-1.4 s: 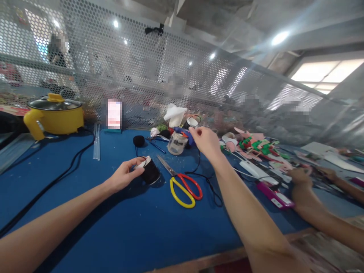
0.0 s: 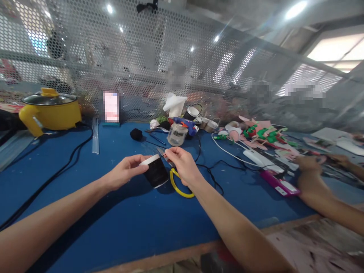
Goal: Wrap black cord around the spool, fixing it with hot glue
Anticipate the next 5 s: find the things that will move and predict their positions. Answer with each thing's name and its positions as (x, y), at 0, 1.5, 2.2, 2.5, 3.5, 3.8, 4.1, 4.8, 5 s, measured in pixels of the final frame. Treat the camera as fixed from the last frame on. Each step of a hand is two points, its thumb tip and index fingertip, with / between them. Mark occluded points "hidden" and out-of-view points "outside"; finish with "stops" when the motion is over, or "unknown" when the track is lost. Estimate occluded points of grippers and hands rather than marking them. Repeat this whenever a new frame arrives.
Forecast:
white spool wrapped in black cord: (155, 171) (153, 173) (153, 174) (152, 174) (154, 169) (153, 169) (153, 170) (148, 163) (150, 164)
blue hot glue gun: (186, 125) (186, 125) (186, 125) (186, 125) (186, 125) (187, 124) (187, 114) (176, 153) (174, 157)
left hand: (149, 166)/(145, 171) (154, 171)/(149, 173) (153, 171)/(150, 172) (154, 167)/(154, 168) (149, 167)/(144, 169) (149, 167)/(143, 170) (148, 167)/(144, 170) (145, 159)/(142, 163) (145, 160)/(142, 164)
right hand: (166, 149)/(166, 153) (158, 160)/(158, 163) (158, 160)/(159, 164) (157, 161)/(158, 165) (198, 112)/(199, 118) (181, 124)/(184, 130) (182, 121)/(185, 124) (170, 163)/(174, 169) (169, 165)/(173, 173)

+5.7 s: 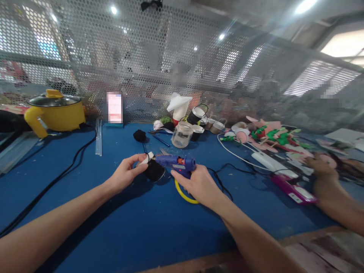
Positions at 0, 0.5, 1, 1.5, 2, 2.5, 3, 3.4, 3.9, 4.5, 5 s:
right hand: (173, 171)/(175, 176) (173, 172)/(173, 173) (174, 171)/(175, 174) (173, 172)/(174, 174) (174, 170)/(176, 176) (175, 170)/(177, 175) (175, 170)/(180, 178) (176, 167)/(183, 177) stops

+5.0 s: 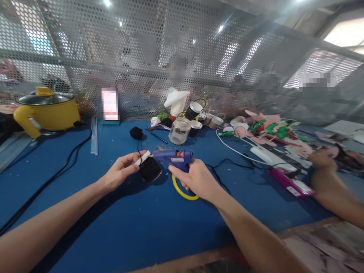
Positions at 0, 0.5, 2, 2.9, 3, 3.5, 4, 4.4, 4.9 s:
blue hot glue gun: (176, 157) (177, 156) (177, 154) (171, 166) (171, 166) (176, 158) (179, 149) (192, 113) (186, 121)
right hand: (170, 168)/(179, 177) (172, 165)/(180, 176) (172, 164)/(179, 173) (167, 173)/(172, 179) (166, 174)/(171, 180) (171, 168)/(179, 177) (174, 159)/(179, 162) (187, 115)/(187, 122) (187, 112)/(190, 122)

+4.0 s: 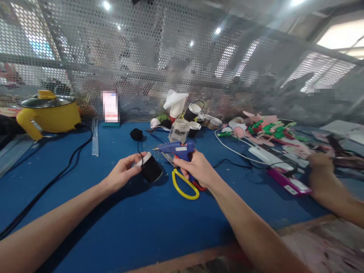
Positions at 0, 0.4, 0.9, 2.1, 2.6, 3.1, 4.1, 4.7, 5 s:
white spool wrapped in black cord: (150, 168) (148, 168) (147, 169) (149, 174) (149, 174) (148, 174) (144, 173) (147, 174) (146, 176)
blue hot glue gun: (179, 149) (191, 114) (185, 122) (189, 122) stops
left hand: (144, 166)/(138, 169) (143, 166)/(138, 168) (142, 168)/(137, 169) (144, 169)/(142, 170) (143, 168)/(140, 169) (140, 166)/(136, 168) (135, 163)/(132, 164) (138, 168)/(141, 164) (148, 174)/(146, 170)
right hand: (174, 160)/(179, 162) (186, 117)/(186, 123) (186, 114)/(189, 123) (159, 153)/(159, 154) (158, 154)/(161, 157) (156, 156)/(161, 159) (155, 158)/(159, 159) (155, 164)/(158, 164) (154, 166)/(157, 166)

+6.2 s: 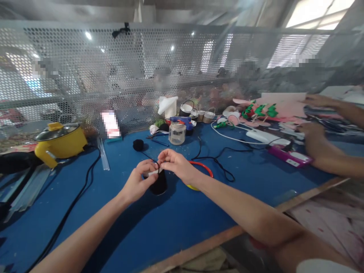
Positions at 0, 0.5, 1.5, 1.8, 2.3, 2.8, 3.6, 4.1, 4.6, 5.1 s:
white spool wrapped in black cord: (158, 180) (159, 182) (159, 183) (159, 177) (157, 176) (153, 170) stops
blue hot glue gun: (183, 122) (183, 122) (183, 122) (182, 121) (184, 109) (174, 151) (172, 158) (171, 159) (173, 156) (173, 154)
left hand: (157, 173)/(155, 179) (160, 178)/(158, 183) (161, 178)/(158, 184) (159, 175)/(155, 181) (155, 170)/(150, 175) (150, 165)/(148, 171) (150, 165)/(148, 171) (149, 165)/(147, 172) (150, 165)/(146, 172) (147, 168)/(143, 173)
right hand: (162, 165)/(159, 159) (146, 141)/(143, 152) (175, 111)/(179, 113) (178, 122)/(183, 126) (180, 124)/(179, 121) (171, 162)/(178, 169) (170, 168)/(180, 172) (170, 167)/(180, 172) (171, 167)/(180, 172) (172, 165)/(179, 170)

